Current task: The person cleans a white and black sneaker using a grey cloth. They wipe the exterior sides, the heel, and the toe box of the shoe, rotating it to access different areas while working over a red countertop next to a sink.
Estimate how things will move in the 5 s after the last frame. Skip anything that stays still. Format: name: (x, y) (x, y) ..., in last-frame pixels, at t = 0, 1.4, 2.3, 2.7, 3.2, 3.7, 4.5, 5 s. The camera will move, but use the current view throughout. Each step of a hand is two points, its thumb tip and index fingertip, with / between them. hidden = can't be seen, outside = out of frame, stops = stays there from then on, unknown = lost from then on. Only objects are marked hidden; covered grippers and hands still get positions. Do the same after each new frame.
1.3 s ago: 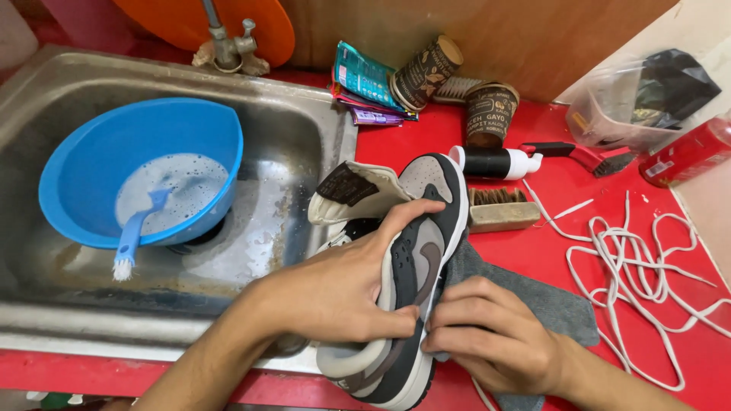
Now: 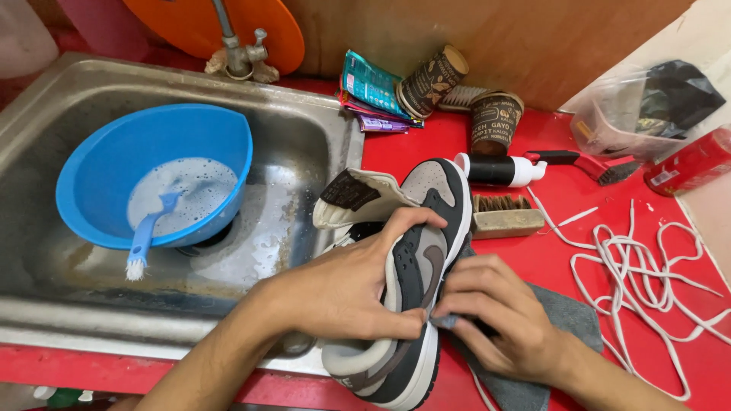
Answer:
grey, black and white sneaker: (407, 277) (417, 286) (413, 282) (412, 282) (413, 284) (412, 280) (418, 256) (399, 236)
grey cloth: (531, 325) (514, 346) (515, 345) (518, 350) (530, 341) (538, 319) (519, 335) (516, 333)
left hand: (421, 326)/(441, 230) (436, 332)/(466, 233) (417, 326)/(445, 243) (414, 327)/(441, 245) (414, 328)/(442, 246) (413, 327)/(439, 244) (408, 234)/(433, 208) (415, 222)/(422, 215)
right hand: (448, 319)/(439, 306) (468, 275)/(460, 270) (471, 256)/(464, 250) (458, 284)/(448, 279) (454, 309)/(441, 302) (454, 343)/(438, 334) (460, 300)/(448, 294) (453, 289)/(442, 284)

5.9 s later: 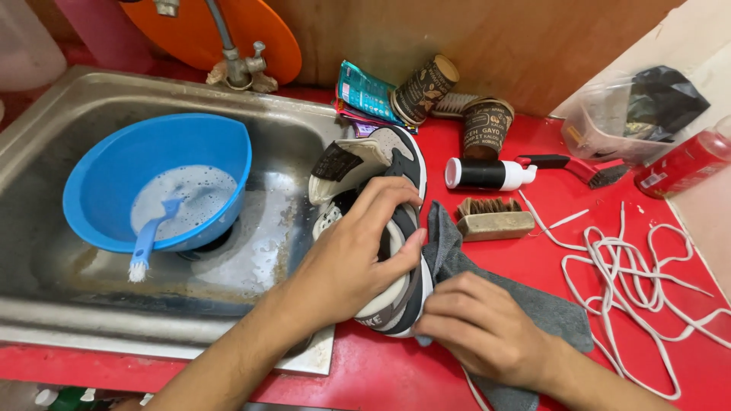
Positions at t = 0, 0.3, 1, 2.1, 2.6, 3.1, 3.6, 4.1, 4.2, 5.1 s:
grey, black and white sneaker: (383, 232) (387, 231) (389, 232) (388, 228) (395, 223) (422, 225) (463, 177) (453, 187) (452, 189) (439, 189)
grey cloth: (506, 314) (498, 324) (505, 320) (499, 324) (497, 341) (498, 349) (510, 324) (510, 331) (507, 332) (504, 343)
left hand: (420, 238)/(418, 205) (423, 238)/(420, 206) (425, 236)/(419, 204) (421, 237)/(417, 202) (453, 293)/(439, 275) (471, 250)/(456, 246) (514, 169)/(510, 151) (492, 182)/(494, 163) (493, 190)/(497, 169) (489, 193)/(494, 171)
right hand: (432, 329)/(417, 320) (443, 296)/(434, 290) (441, 318)/(428, 306) (443, 307)/(434, 295) (448, 298)/(443, 289) (459, 274)/(456, 271) (510, 225)/(506, 218) (500, 240)/(493, 235) (499, 235)/(493, 230) (478, 266)/(472, 262)

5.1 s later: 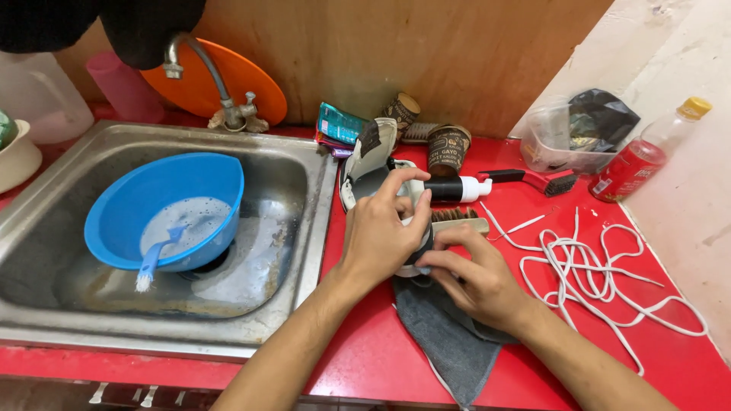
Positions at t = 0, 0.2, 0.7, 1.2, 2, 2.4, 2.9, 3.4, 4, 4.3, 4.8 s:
right hand: (428, 263)/(422, 259) (437, 256)/(431, 250) (441, 248)/(435, 242) (433, 252)/(429, 248) (435, 257)/(429, 255) (438, 253)/(432, 249) (436, 255)/(432, 250) (432, 259)/(428, 254) (429, 265)/(425, 261) (430, 264)/(426, 260) (437, 251)/(432, 247)

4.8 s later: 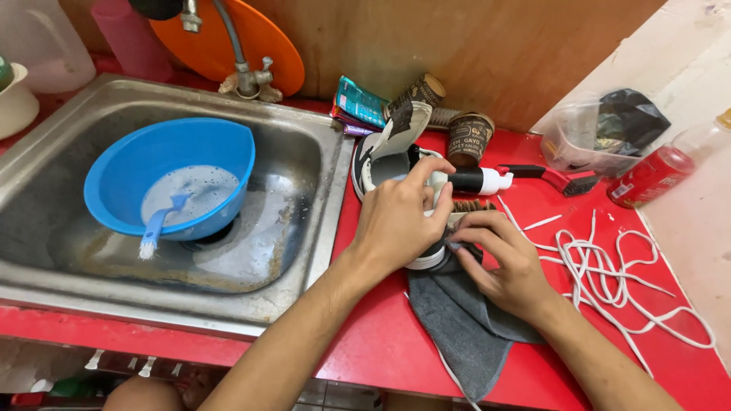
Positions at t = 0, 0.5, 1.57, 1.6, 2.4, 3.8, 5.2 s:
grey cloth: (466, 320) (467, 323) (467, 320) (466, 320) (467, 304) (468, 298) (466, 310)
left hand: (446, 191)/(450, 175) (446, 192)/(449, 175) (439, 216)/(414, 215) (439, 216)/(414, 215) (418, 167)/(410, 161) (436, 189)/(420, 182) (445, 208)/(426, 199)
right hand: (458, 243)/(453, 238) (448, 257)/(444, 253) (442, 264)/(441, 254) (442, 265)/(441, 254) (468, 225)/(482, 216) (470, 229)/(472, 210) (464, 244)/(472, 248)

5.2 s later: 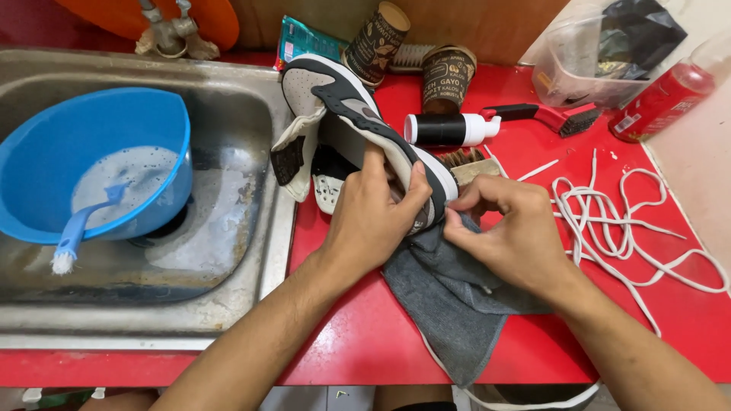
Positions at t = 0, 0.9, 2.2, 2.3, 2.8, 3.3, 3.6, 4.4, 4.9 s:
grey, black and white sneaker: (363, 139) (362, 141) (364, 133) (369, 113) (360, 131) (417, 140) (414, 130) (359, 115) (369, 109)
grey cloth: (455, 291) (455, 289) (457, 293) (457, 291) (462, 291) (482, 292) (482, 286) (470, 293) (462, 293)
left hand: (422, 173)/(399, 163) (420, 170)/(395, 156) (412, 164)/(395, 140) (416, 169)/(403, 148) (357, 123)/(340, 80) (449, 195)/(445, 172) (446, 185)/(437, 162) (281, 82)/(304, 50) (326, 108)/(320, 52)
right hand: (448, 213)/(458, 217) (449, 207)/(460, 204) (435, 231)/(448, 227) (451, 204)/(463, 205) (452, 200)/(461, 200) (502, 185)/(517, 179) (517, 198)/(539, 197) (452, 197)/(454, 197) (450, 193)/(456, 197)

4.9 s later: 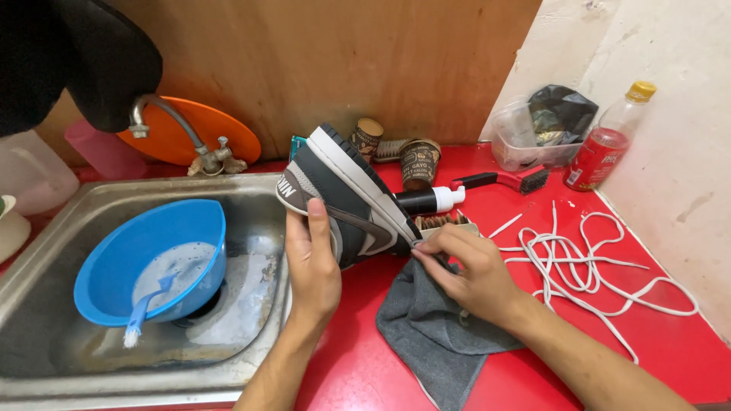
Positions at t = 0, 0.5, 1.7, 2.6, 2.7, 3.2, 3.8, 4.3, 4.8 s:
grey, black and white sneaker: (343, 200) (375, 212) (362, 317) (359, 319) (358, 320) (360, 320) (362, 325) stops
grey cloth: (436, 329) (442, 324) (448, 322) (440, 326) (438, 328) (437, 332) (427, 334) (429, 338) (412, 315)
left hand: (313, 203)/(309, 170) (365, 194)/(368, 191) (386, 228)/(380, 239) (394, 229)/(380, 255) stops
right hand: (416, 250)/(420, 252) (441, 244)/(443, 238) (422, 247)/(417, 242) (416, 269)/(410, 259) (411, 280)/(402, 273) (415, 271)/(405, 265) (402, 301)/(392, 295) (408, 292)/(395, 288) (373, 336)/(354, 342)

